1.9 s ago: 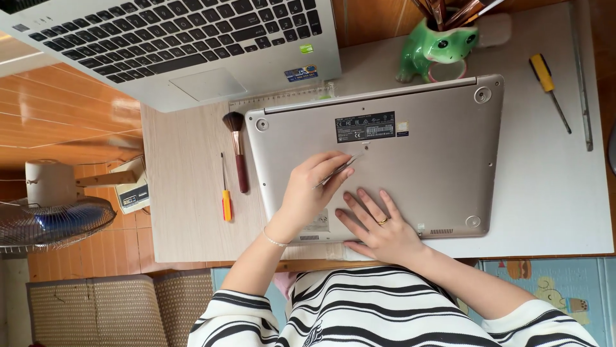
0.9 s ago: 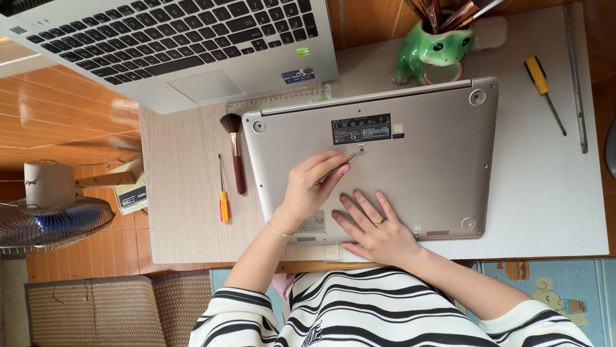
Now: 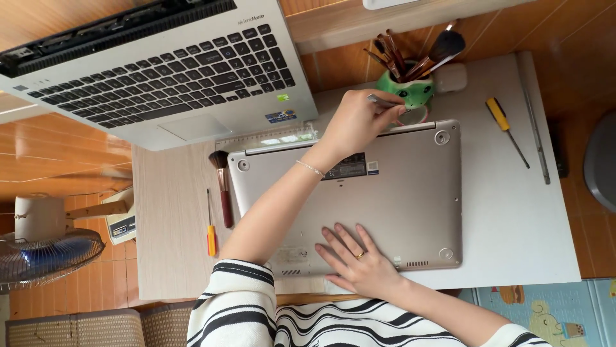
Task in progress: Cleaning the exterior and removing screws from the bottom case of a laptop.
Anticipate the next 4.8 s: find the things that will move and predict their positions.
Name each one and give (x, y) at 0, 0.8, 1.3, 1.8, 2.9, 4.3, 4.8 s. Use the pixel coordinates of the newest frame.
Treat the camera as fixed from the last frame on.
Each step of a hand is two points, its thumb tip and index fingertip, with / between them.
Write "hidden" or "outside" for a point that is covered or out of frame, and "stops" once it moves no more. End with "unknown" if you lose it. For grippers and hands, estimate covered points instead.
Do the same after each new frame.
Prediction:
metal tweezers: (387, 105) (379, 113) (168, 242) (206, 239) stops
yellow and red screwdriver: (211, 228) (211, 228) (211, 228) (208, 220) (259, 184) (219, 251) (281, 244)
left hand: (402, 109)/(401, 106) (393, 114)/(393, 105) (191, 223)/(187, 214) (228, 241)/(234, 221) (249, 204)/(246, 184) (221, 264)/(217, 243) (267, 263)/(267, 252)
right hand: (328, 276)/(319, 244) (328, 276)/(319, 244) (326, 278)/(318, 246) (325, 281)/(317, 251) (325, 285)/(318, 252) (346, 272)/(350, 254) (327, 278)/(330, 242)

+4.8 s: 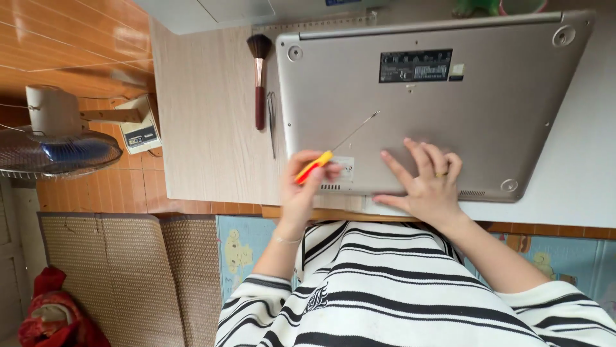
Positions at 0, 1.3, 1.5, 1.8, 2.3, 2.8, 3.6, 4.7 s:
yellow and red screwdriver: (330, 154) (251, 53) (256, 54) (273, 55) (270, 59) (265, 51) (285, 68) (317, 55)
closed silver laptop: (420, 118) (419, 120) (429, 116) (447, 119) (449, 116) (455, 117) stops
left hand: (316, 172)/(316, 159) (280, 49)/(272, 60) (285, 49)/(276, 62) (299, 51)/(291, 64) (301, 50)/(290, 63) (276, 44)/(265, 45) (268, 86)/(281, 60) (291, 94)/(301, 75)
right hand: (377, 196)/(388, 156) (523, 102)/(598, 72) (536, 98)/(605, 70) (550, 101)/(614, 70) (432, 155)/(468, 114) (374, 200)/(381, 145) stops

